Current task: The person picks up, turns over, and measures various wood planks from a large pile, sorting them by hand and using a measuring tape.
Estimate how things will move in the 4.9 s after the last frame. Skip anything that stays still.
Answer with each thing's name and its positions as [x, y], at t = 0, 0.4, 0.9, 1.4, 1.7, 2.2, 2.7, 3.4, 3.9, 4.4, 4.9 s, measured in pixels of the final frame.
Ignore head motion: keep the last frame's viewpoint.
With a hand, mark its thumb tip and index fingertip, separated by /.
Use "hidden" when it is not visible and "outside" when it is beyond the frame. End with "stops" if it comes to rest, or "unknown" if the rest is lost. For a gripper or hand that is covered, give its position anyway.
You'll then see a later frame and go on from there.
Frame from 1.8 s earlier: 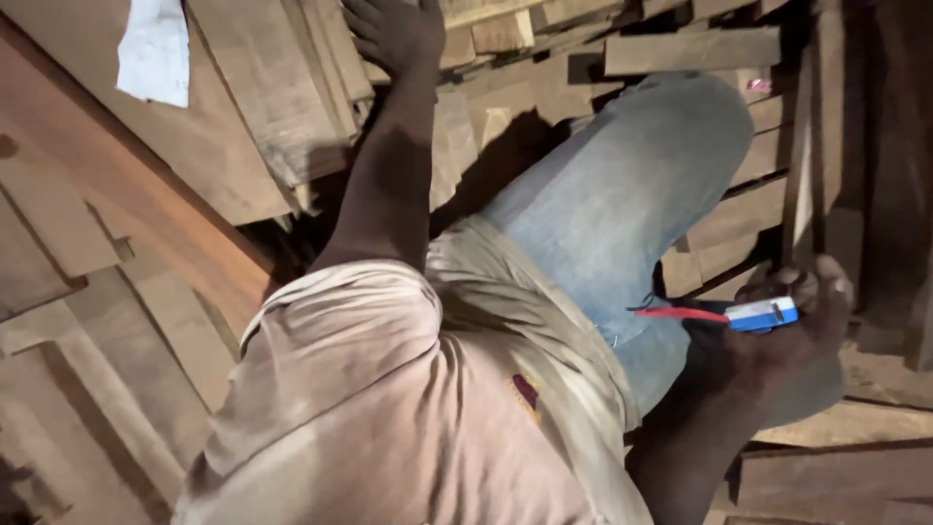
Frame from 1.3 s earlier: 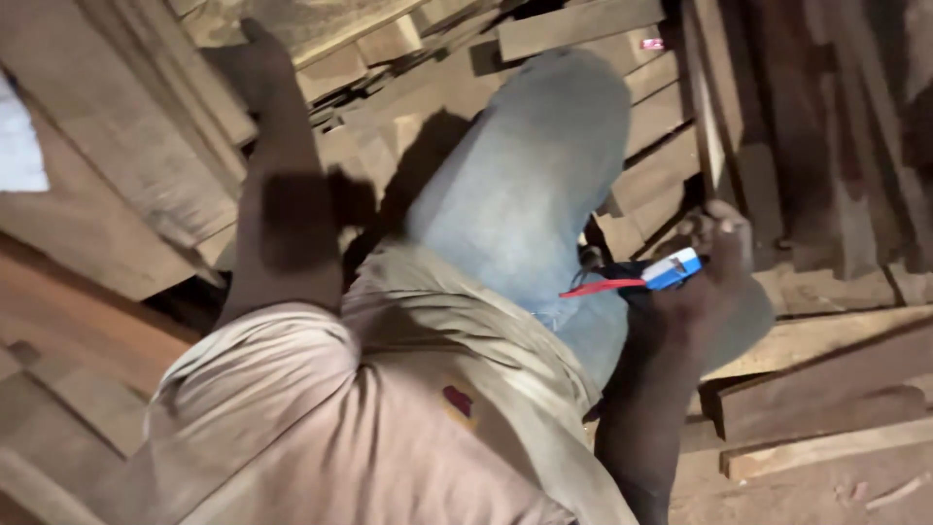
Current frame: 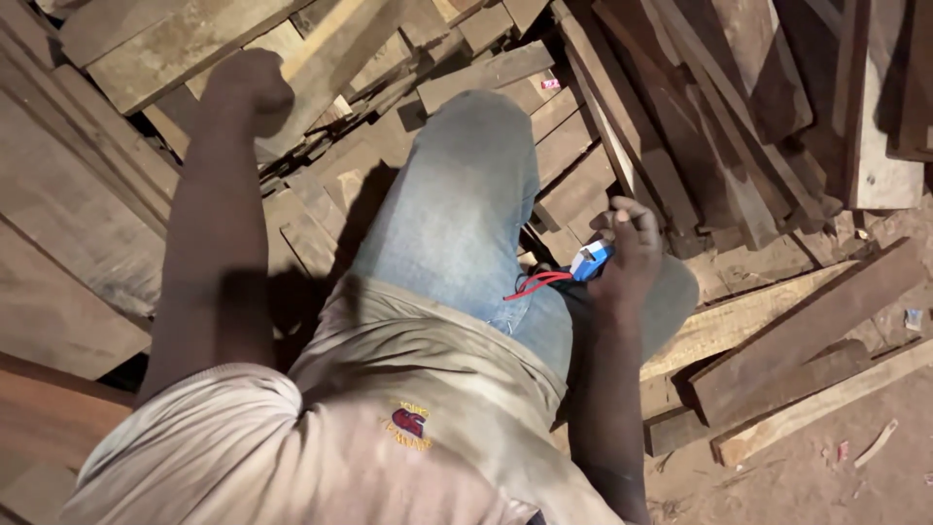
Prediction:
blue tape measure with red strap: [589, 261] [589, 263] [592, 261] [595, 260] [586, 260] [584, 269] [588, 279] [717, 351] outside [651, 213] [592, 205]
wide pale plank with dark stain: [328, 66] [322, 46] [332, 35] [301, 66] [349, 73] [411, 46] [707, 13] outside hidden hidden hidden
narrow pale yellow plank: [189, 44] [189, 44] [189, 44] [189, 44] [189, 44] [189, 44] [189, 44] [189, 44] [189, 44] [219, 30] [240, 20]
left hand: [281, 96]/[277, 79] [316, 122]/[254, 52] [306, 127]/[254, 47] [272, 73]/[266, 76] [310, 79]/[290, 104] [369, 120]/[356, 124] [484, 45]/[463, 11] [848, 198]/[842, 182] [657, 108]/[660, 99] [239, 8]/[177, 21] [131, 44]/[73, 85]
right hand: [620, 213]/[616, 202] [618, 215]/[615, 204] [618, 216]/[617, 205] [621, 215]/[620, 204] [613, 213]/[613, 201] [613, 220]/[613, 210] [616, 236]/[611, 220] [807, 329]/[742, 281] outside [711, 159]/[681, 145] [628, 150]/[615, 139]

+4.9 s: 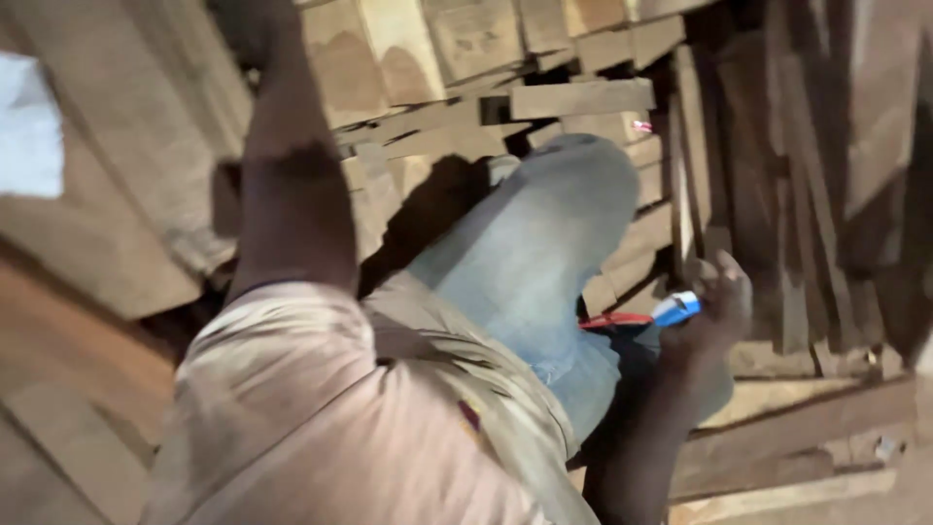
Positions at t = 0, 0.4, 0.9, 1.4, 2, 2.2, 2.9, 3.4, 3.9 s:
blue tape measure with red strap: [675, 309] [672, 314] [664, 314] [667, 310] [662, 309] [663, 309] [667, 305] [679, 298] [705, 299]
narrow pale yellow plank: [401, 24] [410, 12] [519, 60] [568, 45] [564, 63] [570, 63] [572, 48] [575, 43] [693, 53]
left hand: outside/[194, 11] [376, 32]/[297, 50] [462, 163]/[422, 110] [453, 148]/[446, 95] [479, 137]/[443, 123] [491, 151]/[455, 144] [501, 150]/[475, 152] [600, 131]/[580, 146] [707, 257]/[717, 228]
right hand: [734, 275]/[720, 255] [721, 274]/[718, 258] [709, 272]/[712, 258] [712, 267]/[715, 255] [703, 268]/[706, 254] [706, 269]/[705, 254] [719, 266]/[705, 253] [738, 266]/[709, 251] [688, 293]/[728, 281]

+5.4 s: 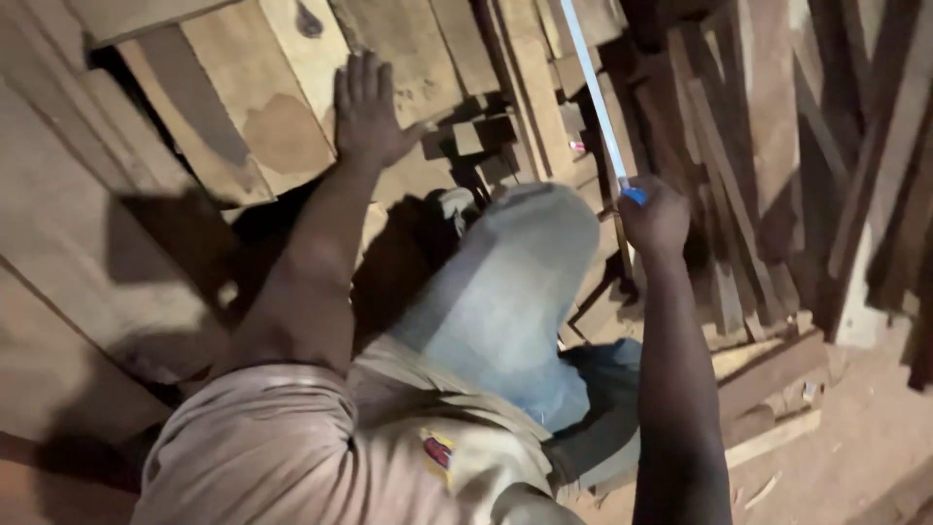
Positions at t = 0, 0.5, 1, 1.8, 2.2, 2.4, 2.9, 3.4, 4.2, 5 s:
blue tape measure with red strap: [633, 195] [577, 136] [600, 203] [600, 188] [642, 247] [633, 279] [646, 273] [640, 266] [647, 282] [670, 309]
narrow pale yellow plank: [531, 80] [531, 80] [531, 80] [531, 80] [531, 80] [531, 80] [519, 64] [447, 81] outside [685, 256]
left hand: [425, 123]/[382, 61] [430, 121]/[387, 66] [441, 106]/[407, 50] [426, 110]/[392, 55] [421, 109]/[387, 54] [425, 105]/[390, 59] [543, 125]/[519, 133] [444, 123]/[438, 127] [444, 139]/[421, 126] outside
right hand: [626, 197]/[630, 178] [570, 137]/[576, 124] [591, 209]/[600, 205] [590, 196]/[594, 181] [633, 253]/[635, 232] [623, 274]/[637, 255] [631, 270]/[639, 250] [626, 263]/[636, 245] [642, 290]/[651, 271] [661, 313]/[668, 297]

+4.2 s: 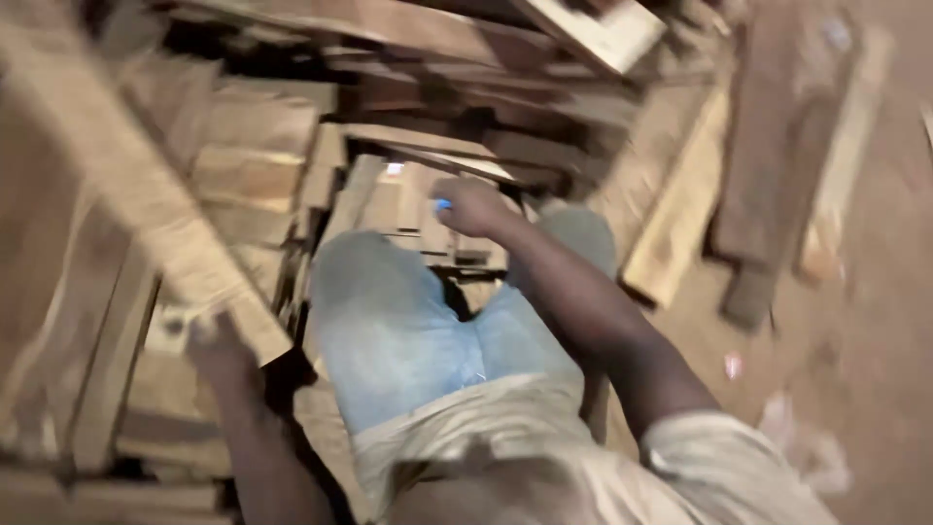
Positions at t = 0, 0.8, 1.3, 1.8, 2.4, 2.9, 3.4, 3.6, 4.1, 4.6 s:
blue tape measure with red strap: [442, 206] [482, 196] [411, 184] [378, 183] [373, 182] [386, 180] [396, 255] [418, 317] [443, 335] [543, 156]
narrow pale yellow plank: [138, 190] [486, 143] [643, 122] stops
narrow tan and grey-brown plank: [117, 350] [117, 350] hidden hidden [207, 253] [226, 243] [262, 181] [351, 136] [449, 91] [504, 2]
left hand: [222, 310]/[213, 317] [667, 312]/[671, 234] unknown
right hand: [443, 214]/[435, 197] [480, 206]/[473, 191] [403, 191]/[393, 174] [371, 191]/[365, 177] [365, 189]/[357, 173] [377, 183]/[371, 166] [377, 219]/[379, 240] [383, 291]/[377, 283] [426, 298]/[420, 301] [573, 106]/[545, 118]

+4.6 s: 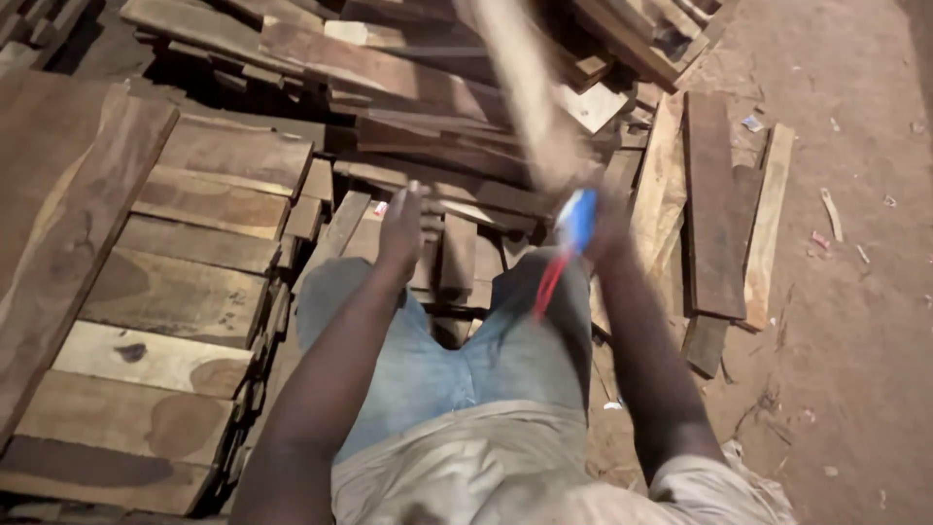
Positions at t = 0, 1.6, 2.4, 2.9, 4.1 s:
blue tape measure with red strap: [576, 220] [362, 272] [367, 283] [368, 286] [406, 272]
brown plank with pale wavy edge: [80, 248] hidden [92, 333] [129, 328] [165, 284]
right hand: [603, 176]/[577, 187] [342, 237]/[342, 237] [349, 250]/[349, 246] [349, 255]/[346, 250] [414, 258]/[397, 249]

